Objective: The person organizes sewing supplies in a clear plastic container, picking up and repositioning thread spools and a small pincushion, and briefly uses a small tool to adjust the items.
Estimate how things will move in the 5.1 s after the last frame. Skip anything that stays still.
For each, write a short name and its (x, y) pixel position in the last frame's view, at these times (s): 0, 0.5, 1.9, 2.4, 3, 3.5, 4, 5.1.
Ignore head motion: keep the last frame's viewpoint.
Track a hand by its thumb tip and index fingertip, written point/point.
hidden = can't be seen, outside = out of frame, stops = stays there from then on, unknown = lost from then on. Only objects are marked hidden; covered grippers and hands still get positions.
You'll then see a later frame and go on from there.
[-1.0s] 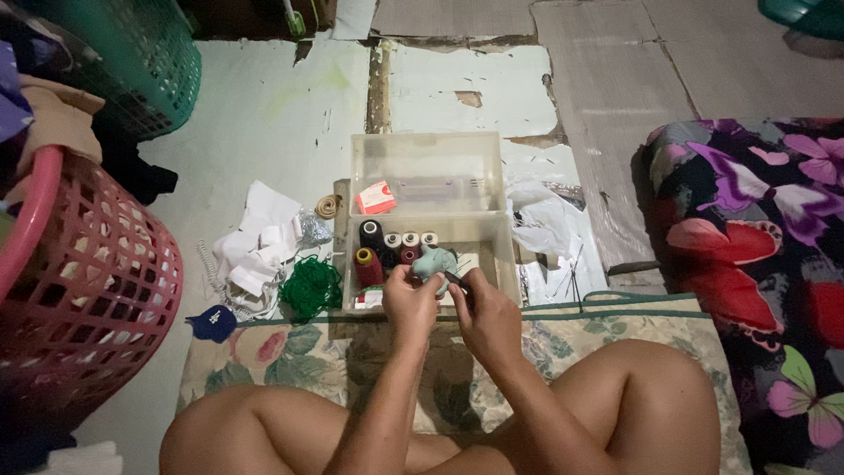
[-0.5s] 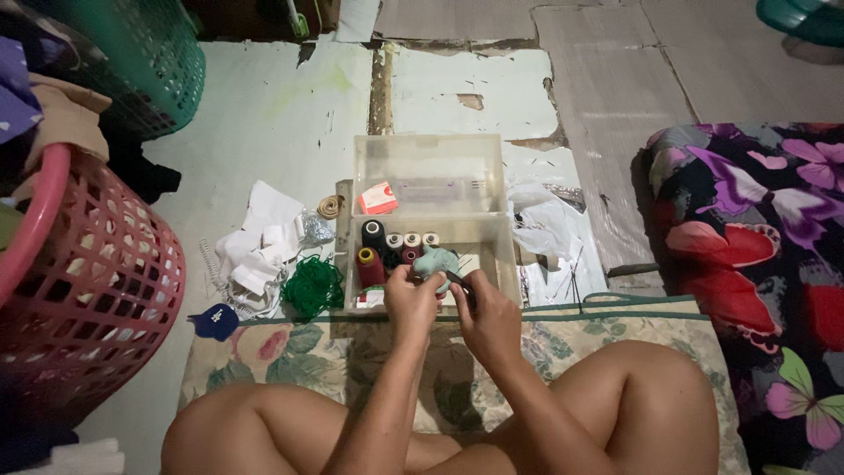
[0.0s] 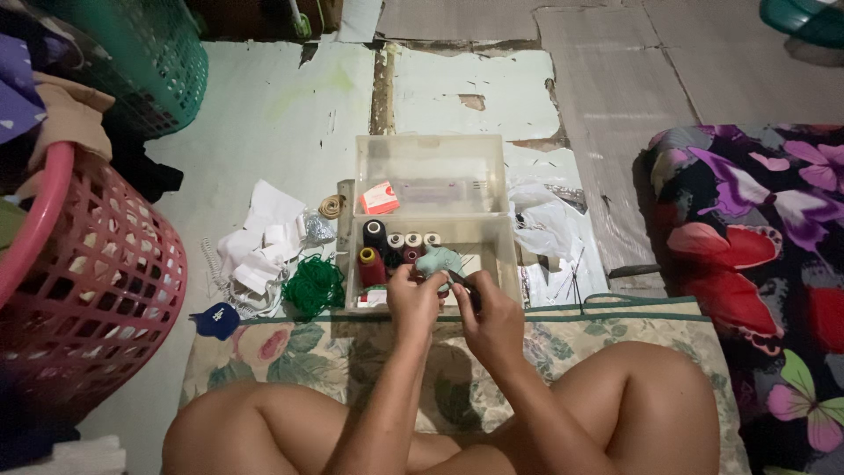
pale green fabric pincushion: (438, 264) (432, 266) (440, 255) (425, 251) (437, 259) stops
small black thread snips: (464, 284) (470, 284) (482, 284) (507, 275) (503, 268) (496, 269) (503, 270) (471, 281)
left hand: (443, 272)/(432, 271) (434, 274)/(424, 272) (442, 260)/(425, 255) (426, 258)/(411, 259) (438, 268)/(427, 266) stops
right hand: (455, 286)/(469, 287) (457, 283)/(469, 285) (453, 284)/(457, 279) (481, 279)/(480, 279) (480, 262)/(479, 256) (470, 266)/(474, 261) (475, 271)/(482, 265) (479, 269)/(467, 287)

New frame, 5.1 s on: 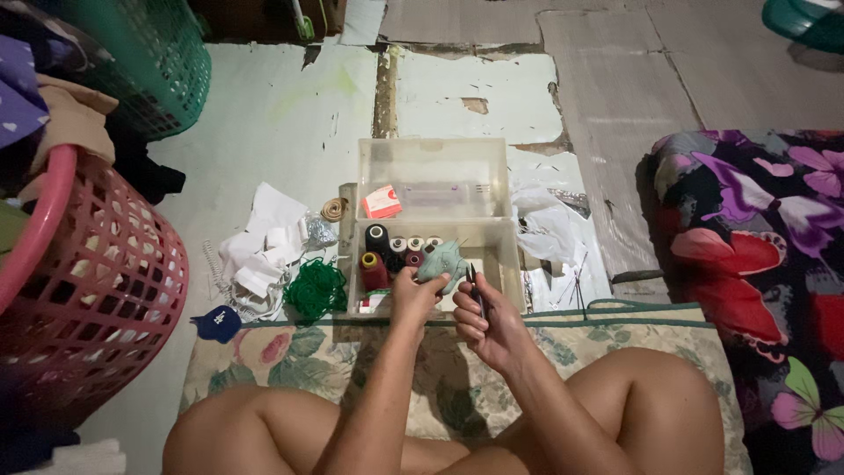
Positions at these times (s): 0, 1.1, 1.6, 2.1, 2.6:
small black thread snips: (475, 286) (470, 287) (472, 287) (491, 281) (517, 285)
right hand: (483, 274)/(470, 292) (475, 275)/(467, 292) (476, 275)/(469, 294) (468, 282)/(470, 271) (491, 286)/(493, 284)

